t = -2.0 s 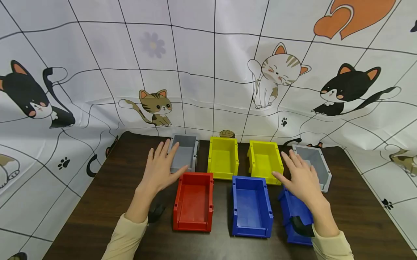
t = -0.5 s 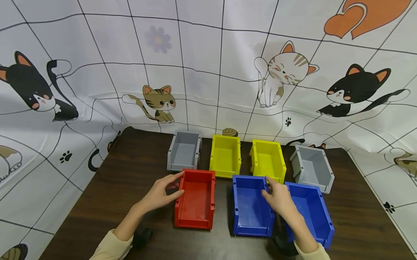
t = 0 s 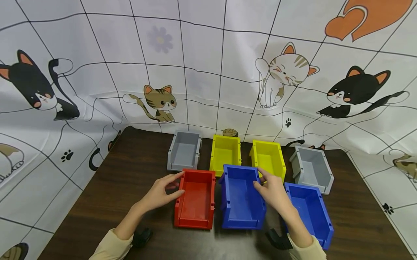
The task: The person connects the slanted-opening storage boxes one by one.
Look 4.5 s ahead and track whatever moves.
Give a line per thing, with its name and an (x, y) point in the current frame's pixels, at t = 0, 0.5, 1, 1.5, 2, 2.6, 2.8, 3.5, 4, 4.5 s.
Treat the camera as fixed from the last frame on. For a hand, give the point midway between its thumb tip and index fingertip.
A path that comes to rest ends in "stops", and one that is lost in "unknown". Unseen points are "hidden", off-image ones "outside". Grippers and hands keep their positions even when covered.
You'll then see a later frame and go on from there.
blue storage box: (243, 197) (238, 196) (237, 195) (237, 196) stops
right hand: (253, 174) (248, 173) (249, 173) (249, 174) (248, 174) (248, 175) (249, 176) (247, 176) (225, 177) (206, 182)

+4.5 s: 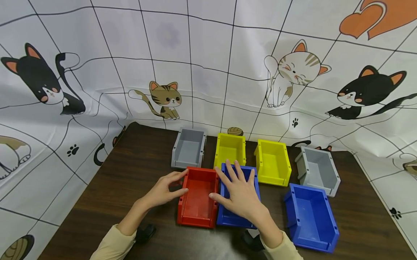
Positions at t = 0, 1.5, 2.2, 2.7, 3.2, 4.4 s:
red storage box: (199, 198) (198, 197) (198, 198) (198, 197) (195, 197) (181, 195)
blue storage box: (238, 196) (236, 201) (236, 202) (236, 202) (233, 201) (218, 198)
left hand: (185, 180) (184, 180) (185, 180) (185, 180) (183, 179) (169, 178)
right hand: (211, 180) (231, 175) (270, 172) (303, 180) (325, 197) (320, 203)

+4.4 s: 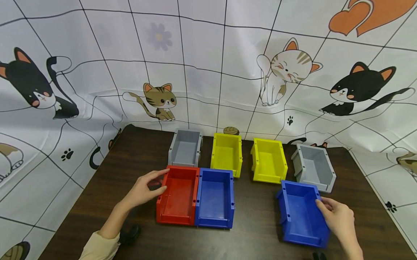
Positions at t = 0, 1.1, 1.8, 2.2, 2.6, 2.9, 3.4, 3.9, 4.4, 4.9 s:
blue storage box: (303, 213) (271, 198) (259, 195) (258, 194) (257, 194) (257, 195) (256, 195) (256, 196) (253, 198) (251, 200)
right hand: (316, 199) (281, 181) (269, 179) (269, 178) (268, 180) (267, 179) (235, 178) (227, 180) unknown

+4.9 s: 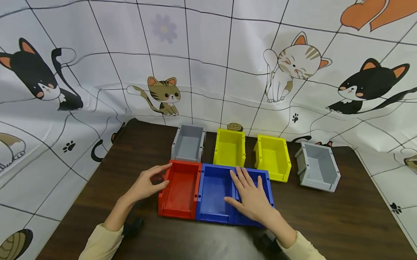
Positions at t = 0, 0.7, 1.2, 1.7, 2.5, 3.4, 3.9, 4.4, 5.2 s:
gray storage box: (318, 166) (318, 166) (318, 166) (317, 167) (317, 167) (324, 176) (315, 186) (305, 197) (296, 196)
right hand: (226, 183) (275, 158) (304, 154) (325, 155) (332, 164) (341, 174) (336, 182) (324, 190) (313, 190)

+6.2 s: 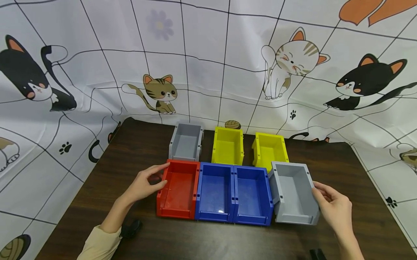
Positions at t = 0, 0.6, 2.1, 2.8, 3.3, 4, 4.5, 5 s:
red storage box: (179, 189) (179, 189) (178, 189) (178, 190) (173, 188) (162, 186) stops
blue storage box: (215, 192) (215, 192) (215, 192) (215, 192) (209, 192) (198, 190) (196, 189) (195, 189)
blue storage box: (252, 195) (252, 195) (252, 195) (252, 195) (247, 194) (235, 194) (232, 193) (231, 192)
gray storage box: (294, 194) (292, 193) (288, 198) (287, 199) (283, 197) (272, 196) (269, 196) (268, 195)
left hand: (166, 173) (166, 173) (165, 174) (166, 174) (160, 172) (149, 170) stops
right hand: (310, 185) (305, 177) (264, 182) (264, 183) (289, 160) (287, 149) (281, 149) (282, 150)

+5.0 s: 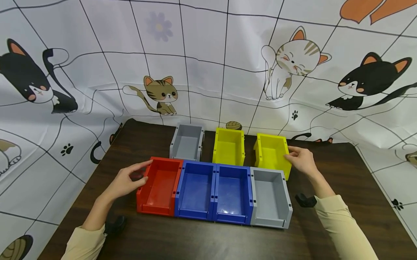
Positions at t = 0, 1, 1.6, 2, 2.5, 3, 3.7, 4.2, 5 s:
yellow storage box: (273, 155) (316, 170) (316, 187) (315, 195) (316, 196) (313, 194) (313, 193) stops
right hand: (284, 151) (330, 163) (330, 179) (331, 187) (332, 188) (327, 186) (327, 184) (326, 183) (316, 174)

